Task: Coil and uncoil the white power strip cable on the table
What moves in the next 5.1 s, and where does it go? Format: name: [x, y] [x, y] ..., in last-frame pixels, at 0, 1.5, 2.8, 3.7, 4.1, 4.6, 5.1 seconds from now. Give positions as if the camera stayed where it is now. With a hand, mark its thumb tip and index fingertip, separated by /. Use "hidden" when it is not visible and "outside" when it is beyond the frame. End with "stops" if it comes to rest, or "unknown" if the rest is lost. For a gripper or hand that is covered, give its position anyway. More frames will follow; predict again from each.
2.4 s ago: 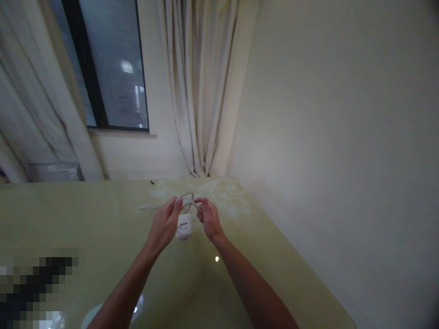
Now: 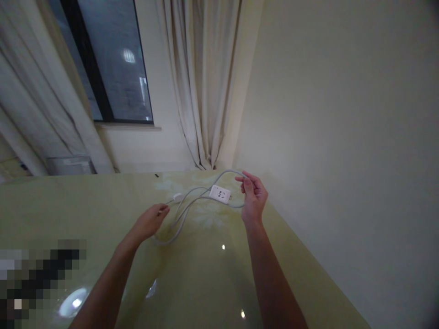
white power strip with cable: [219, 194] [221, 221] [242, 229] [245, 229] [236, 234] [237, 246] [259, 245]
left hand: [169, 209]/[170, 211] [205, 224]/[202, 232] [217, 270]/[212, 271] [232, 297]/[249, 261] [208, 224]/[205, 201] [185, 192]/[189, 195] [153, 193]/[151, 197]
right hand: [246, 177]/[243, 173] [266, 178]/[262, 175] [292, 179]/[289, 175] [280, 181]/[264, 193] [247, 176]/[242, 190] [218, 201]/[212, 226] [226, 186]/[229, 186]

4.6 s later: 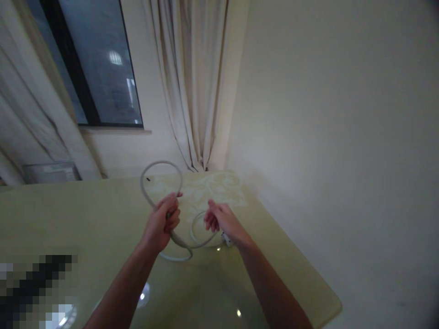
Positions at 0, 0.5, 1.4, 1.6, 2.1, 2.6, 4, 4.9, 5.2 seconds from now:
white power strip with cable: [227, 239] [246, 236] [224, 169] [206, 170] [171, 188] [158, 178] [216, 186] [211, 187] [211, 187]
left hand: [178, 192]/[182, 196] [147, 195]/[146, 198] [148, 212]/[127, 205] [174, 195]/[166, 185] [176, 186]/[191, 185] [155, 186]/[165, 182] [187, 184]/[196, 202] [190, 185]/[197, 209] [188, 186]/[198, 206]
right hand: [209, 200]/[204, 223] [217, 186]/[219, 185] [222, 171]/[218, 179] [207, 178]/[201, 187] [200, 191]/[191, 197] [193, 213]/[194, 224] [219, 179]/[213, 184] [213, 181]/[205, 182] [214, 181]/[206, 182]

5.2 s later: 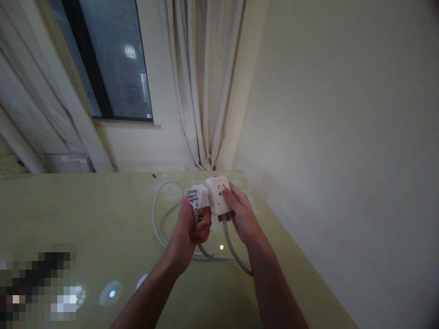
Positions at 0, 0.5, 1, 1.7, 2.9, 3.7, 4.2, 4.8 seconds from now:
white power strip with cable: [219, 196] [219, 193] [211, 194] [217, 204] [222, 203] [224, 189] [160, 174] [143, 177]
left hand: [191, 195]/[203, 216] [204, 199]/[208, 195] [199, 197]/[207, 192] [213, 206]/[214, 199] [214, 204]/[208, 212] [217, 203]/[210, 205] [158, 191]/[169, 189] [144, 199]/[148, 204]
right hand: [223, 188]/[213, 187] [221, 187]/[212, 186] [209, 196]/[211, 176] [210, 201]/[208, 178] [215, 192]/[219, 178] [223, 184]/[228, 173] [186, 268]/[168, 299] [226, 198]/[232, 193]

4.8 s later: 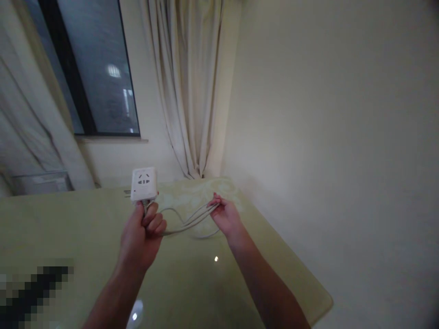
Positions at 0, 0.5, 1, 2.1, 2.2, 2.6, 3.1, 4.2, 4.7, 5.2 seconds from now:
white power strip with cable: [144, 184] [91, 202] [56, 206] [236, 224] [240, 222] [247, 211] [243, 210] [229, 237] [234, 217] [236, 215]
left hand: [146, 201]/[151, 203] [100, 229]/[85, 229] [95, 218]/[87, 216] [213, 207]/[216, 195] [209, 198]/[203, 195] [180, 192]/[172, 210] [203, 217]/[202, 219] [198, 196]/[194, 196] [205, 225]/[202, 218] [201, 218]/[198, 233]

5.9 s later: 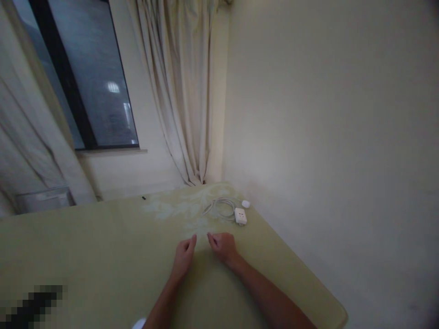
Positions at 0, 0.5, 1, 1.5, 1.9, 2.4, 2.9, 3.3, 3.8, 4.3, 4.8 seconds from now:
white power strip with cable: [240, 216] [240, 216] [239, 225] [222, 241] [214, 239] [227, 229] [248, 225] [246, 227] [224, 212] [212, 184] [212, 188]
left hand: [198, 233]/[190, 248] [184, 251]/[186, 244] [173, 246]/[174, 242] [169, 257]/[172, 254] [159, 246]/[158, 242] [165, 246]/[175, 250] [148, 242]/[151, 232] [121, 209]/[117, 197] [122, 205]/[121, 188] [163, 215]/[166, 208] [104, 210]/[92, 192]
right hand: [207, 235]/[211, 248] [220, 221]/[221, 211] [206, 253]/[205, 252] [187, 264]/[190, 257] [210, 248]/[217, 228] [222, 227]/[226, 224] [251, 217]/[245, 222] [247, 218]/[247, 220] [230, 208]/[231, 205] [220, 188]/[219, 181] [225, 175]/[218, 191]

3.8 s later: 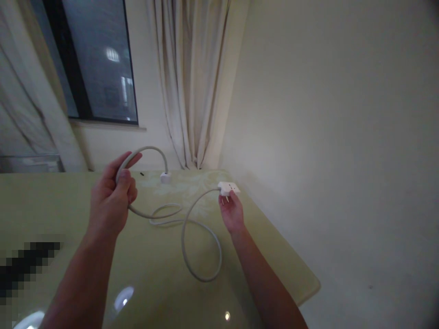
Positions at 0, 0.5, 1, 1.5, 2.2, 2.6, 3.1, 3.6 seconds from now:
white power strip with cable: [228, 189] [221, 160] [225, 161] [221, 126] [221, 165] [202, 176] [233, 171] [230, 171]
left hand: [133, 167]/[132, 152] [171, 184]/[173, 179] [114, 171]/[104, 151] [85, 172]/[62, 147] [137, 173]/[146, 171] [170, 184]/[174, 190] [177, 190]/[178, 216] [161, 186]/[156, 195]
right hand: [229, 191]/[231, 188] [226, 168]/[225, 162] [234, 155]/[224, 170] [212, 142]/[221, 116] [231, 162]/[217, 167] [200, 184]/[195, 179] [234, 168]/[220, 170] [234, 169]/[219, 171]

